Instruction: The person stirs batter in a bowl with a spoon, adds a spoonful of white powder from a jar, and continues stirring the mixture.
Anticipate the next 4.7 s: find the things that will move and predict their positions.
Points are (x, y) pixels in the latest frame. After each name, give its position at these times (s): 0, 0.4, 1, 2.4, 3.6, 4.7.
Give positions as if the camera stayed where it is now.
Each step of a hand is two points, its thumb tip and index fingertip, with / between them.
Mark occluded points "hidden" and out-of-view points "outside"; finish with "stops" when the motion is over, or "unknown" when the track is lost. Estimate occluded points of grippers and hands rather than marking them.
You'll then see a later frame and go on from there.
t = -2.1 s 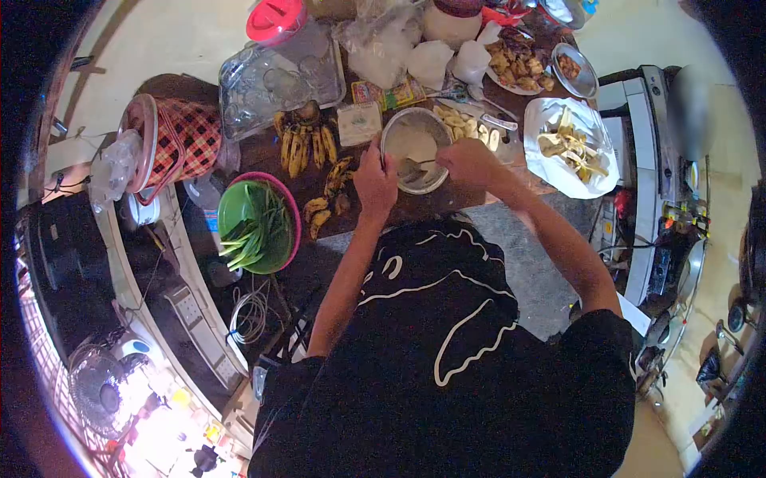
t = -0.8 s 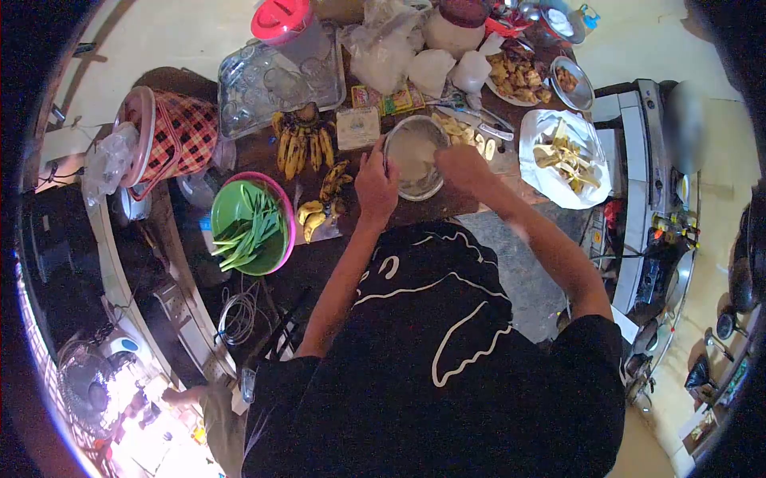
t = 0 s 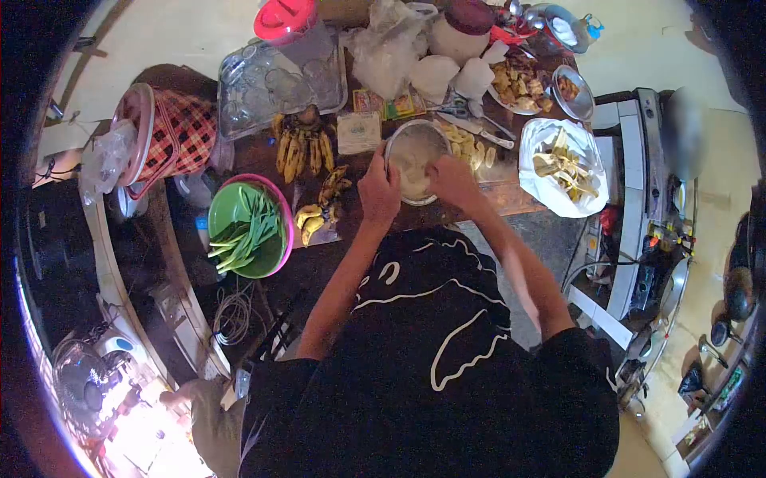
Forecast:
metal spoon: (420, 168) (431, 162) (432, 164) (424, 173) (430, 156) (430, 146)
right hand: (431, 176)/(435, 175) (438, 173)/(443, 174) (441, 179)/(446, 179) (434, 177)/(435, 171) (435, 169)/(442, 166) (440, 162)/(442, 156)

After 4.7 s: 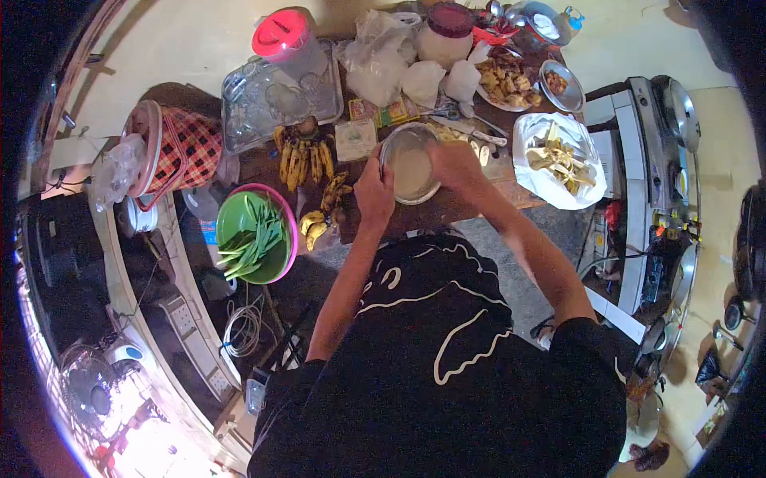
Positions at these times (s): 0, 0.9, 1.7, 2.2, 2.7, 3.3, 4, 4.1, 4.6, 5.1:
metal spoon: (423, 147) (420, 164) (424, 172) (418, 149) (417, 176) (419, 146) (432, 135) (434, 134) (443, 134) (444, 134)
left hand: (386, 164)/(378, 146) (387, 167)/(377, 144) (385, 163)/(375, 142) (373, 164)/(365, 147) (378, 161)/(370, 143) (372, 160)/(367, 157) stops
right hand: (434, 161)/(435, 156) (438, 172)/(442, 172) (430, 181)/(435, 182) (440, 159)/(447, 162) (424, 179)/(426, 185) (446, 158)/(445, 157) (467, 157)/(463, 148) (469, 159)/(468, 150) (484, 164)/(485, 156) (488, 166)/(490, 157)

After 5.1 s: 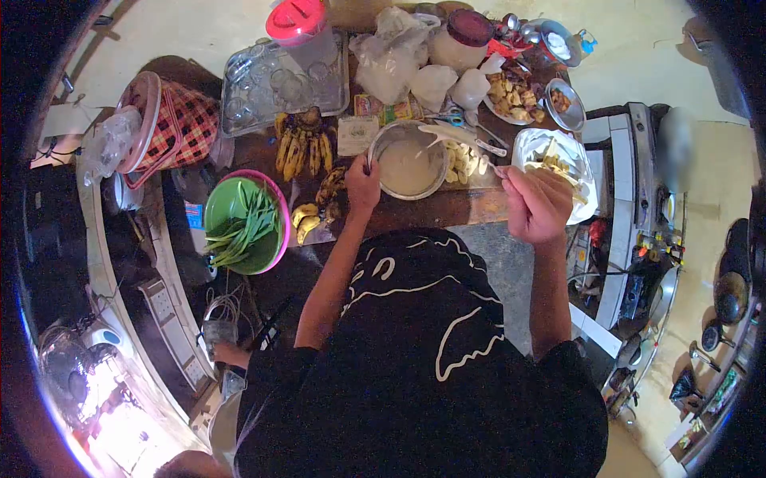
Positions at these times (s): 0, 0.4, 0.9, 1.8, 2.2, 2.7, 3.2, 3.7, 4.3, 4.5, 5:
metal spoon: (467, 143) (433, 165) (427, 164) (425, 174) (430, 176) (423, 181) (416, 180) (425, 166) (428, 159) (426, 173) (423, 171)
left hand: (376, 161)/(372, 157) (385, 161)/(379, 145) (389, 165)/(383, 145) (392, 164)/(385, 141) (396, 162)/(391, 140) (400, 165)/(393, 143) (395, 164)/(390, 140) (395, 162)/(388, 138) (397, 162)/(391, 137) (396, 160)/(390, 136) (391, 162)/(384, 139)
right hand: (504, 180)/(509, 172) (451, 173)/(456, 174) (434, 175)/(440, 175) (433, 179)/(438, 181) (444, 200)/(448, 197) (432, 204)/(439, 205) (423, 190)/(428, 194) (439, 185)/(444, 184) (443, 179)/(445, 169) (439, 185)/(444, 186) (432, 176)/(434, 179)

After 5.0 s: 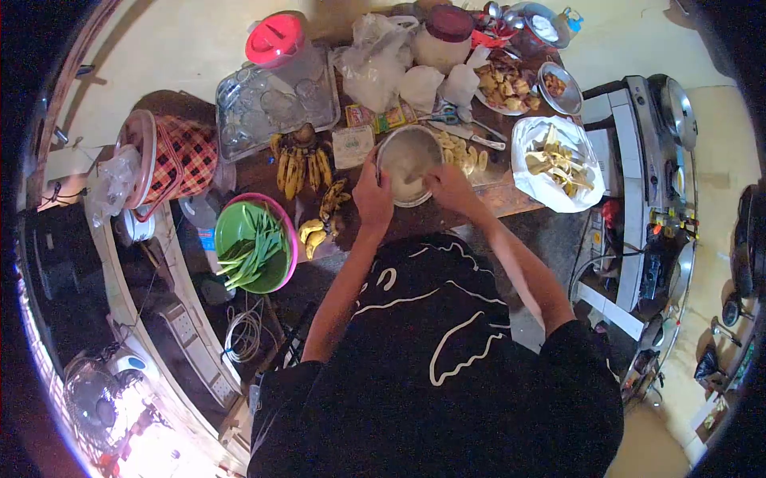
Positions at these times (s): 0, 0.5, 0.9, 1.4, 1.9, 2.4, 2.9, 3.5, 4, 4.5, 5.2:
metal spoon: (420, 176) (422, 178) (423, 168) (422, 169) (426, 160) (427, 160) (416, 184) (420, 177) (416, 188) (417, 166) (438, 154)
left hand: (385, 172)/(375, 150) (386, 171)/(375, 150) (383, 172)/(373, 152) (380, 171)/(369, 151) (382, 172)/(371, 153) (379, 174)/(367, 156) (369, 178)/(362, 167) (371, 178)/(367, 174) (370, 178)/(364, 165) (370, 176)/(371, 177) (370, 178)/(371, 179)
right hand: (429, 180)/(432, 183) (428, 181)/(431, 185) (434, 180)/(438, 178) (434, 185)/(438, 184) (438, 169)/(445, 172) (439, 172)/(448, 175) (439, 187)/(440, 192) (437, 191)/(445, 191) (438, 190)/(441, 201) (451, 171)/(450, 180) (478, 174)/(476, 169)

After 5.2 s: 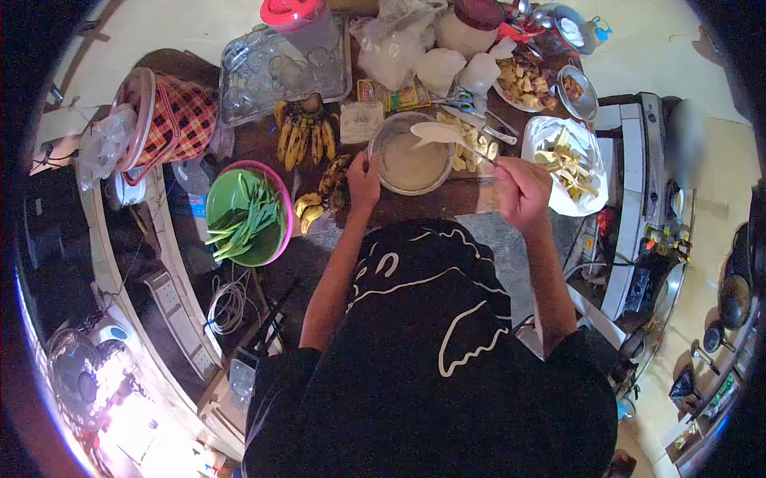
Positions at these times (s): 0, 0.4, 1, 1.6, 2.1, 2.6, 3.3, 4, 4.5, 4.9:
metal spoon: (461, 141) (444, 142) (414, 180) (423, 171) (426, 150) (428, 156) (426, 155) (428, 154) (432, 152) (429, 166)
left hand: (377, 156)/(378, 157) (375, 156)/(374, 162) (374, 164)/(369, 173) (378, 163)/(372, 173) (383, 164)/(376, 170) (384, 162)/(377, 170) (384, 162)/(379, 166) (388, 161)/(382, 165) (391, 160)/(386, 149) (387, 163)/(382, 155)
right hand: (499, 167)/(498, 162) (477, 166)/(474, 160) (435, 182)/(438, 184) (434, 170)/(438, 173) (440, 167)/(442, 167) stops

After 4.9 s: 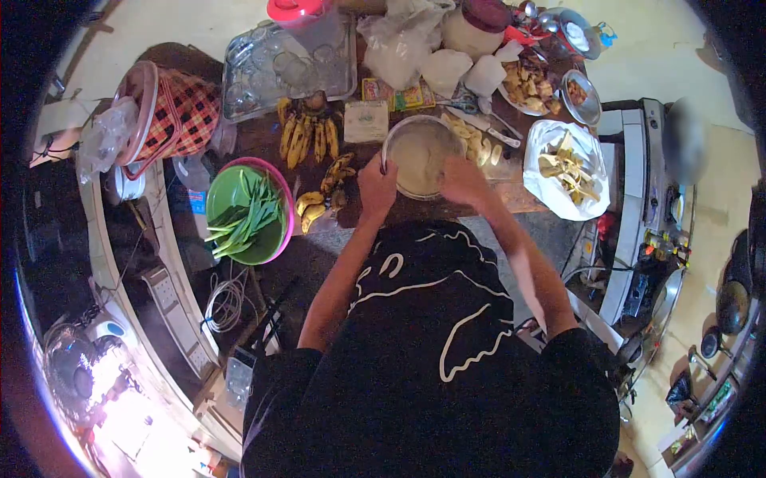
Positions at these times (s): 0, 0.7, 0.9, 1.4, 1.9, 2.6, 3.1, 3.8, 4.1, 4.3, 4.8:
metal spoon: (433, 167) (443, 144) (431, 165) (444, 150) (427, 166) (442, 159) (438, 157) (434, 145) (424, 170) (443, 147) (443, 155)
left hand: (391, 163)/(387, 155) (391, 162)/(387, 158) (391, 162)/(387, 155) (392, 162)/(386, 154) (393, 163)/(389, 155) (392, 164)/(386, 152) (394, 161)/(390, 150) (398, 160)/(393, 148) (398, 160)/(392, 149) (400, 156)/(393, 142) (403, 156)/(395, 137)
right hand: (443, 169)/(448, 171) (459, 164)/(465, 166) (443, 173)/(446, 175) (457, 157)/(460, 161) (439, 170)/(440, 174) (453, 165)/(460, 169) (446, 174)/(448, 172) (445, 164)/(446, 161) (444, 185)/(443, 180) (452, 175)/(456, 172) (451, 172)/(459, 177)

